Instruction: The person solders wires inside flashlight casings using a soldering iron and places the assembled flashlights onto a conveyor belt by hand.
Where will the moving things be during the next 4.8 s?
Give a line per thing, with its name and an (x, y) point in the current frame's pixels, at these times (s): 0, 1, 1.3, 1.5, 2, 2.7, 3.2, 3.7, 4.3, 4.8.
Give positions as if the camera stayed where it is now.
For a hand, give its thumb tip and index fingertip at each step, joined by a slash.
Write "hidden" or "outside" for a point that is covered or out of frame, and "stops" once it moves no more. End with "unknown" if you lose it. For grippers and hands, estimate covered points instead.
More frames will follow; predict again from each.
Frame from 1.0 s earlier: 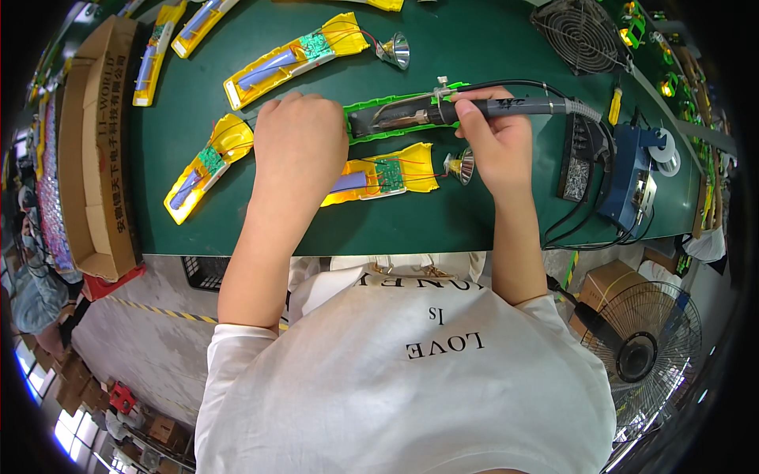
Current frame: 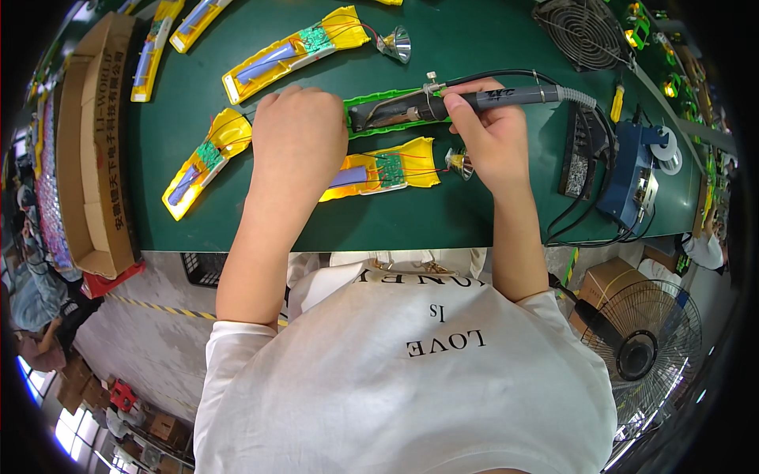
soldering iron with solder feed tube: (460, 103) (457, 105) (457, 105) (457, 104) (462, 103) (456, 104) (474, 107) (515, 90) (518, 110) (525, 140)
green flashlight casing half: (395, 110) (394, 112) (393, 113) (394, 112) (394, 113) (393, 113) (393, 113) (396, 113) (375, 114) (374, 115)
left hand: (327, 119)/(326, 122) (328, 120)/(327, 121) (328, 120)/(329, 121) (328, 119)/(329, 122) (330, 120)/(329, 123) (327, 119)/(326, 122) (327, 119)/(326, 122) (330, 122)/(324, 120) (394, 151)/(391, 139) (383, 142)/(382, 135)
right hand: (444, 99)/(446, 98) (444, 100)/(444, 99) (446, 100)/(446, 96) (446, 99)/(446, 96) (452, 96)/(449, 94) (443, 99)/(443, 96) (463, 100)/(461, 97) (523, 85)/(509, 78) (520, 104)/(513, 97) (512, 140)/(524, 129)

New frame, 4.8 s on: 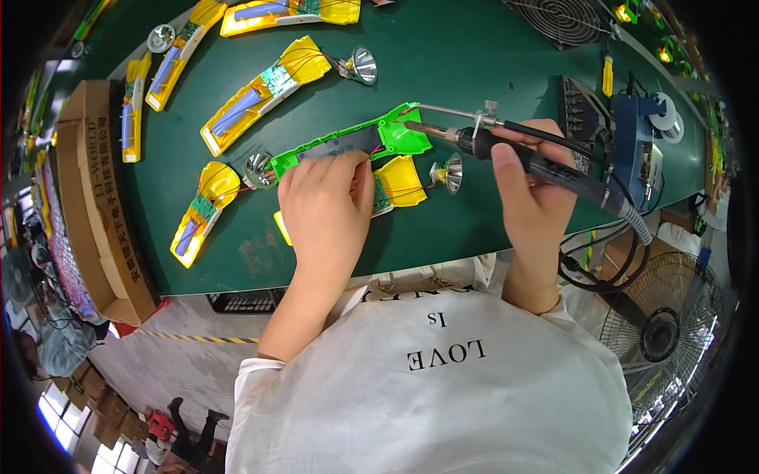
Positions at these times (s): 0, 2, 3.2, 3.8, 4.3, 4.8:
soldering iron with solder feed tube: (504, 148) hidden (478, 155) (537, 132) (528, 133) (531, 135)
green flashlight casing half: (350, 143) (348, 142) (348, 142) (350, 143) (361, 136) (347, 167)
left hand: (364, 168)/(361, 162) (359, 165)/(355, 165) (359, 163)/(353, 161) (355, 162)/(353, 162) (334, 144)/(332, 120) (311, 188)/(320, 168)

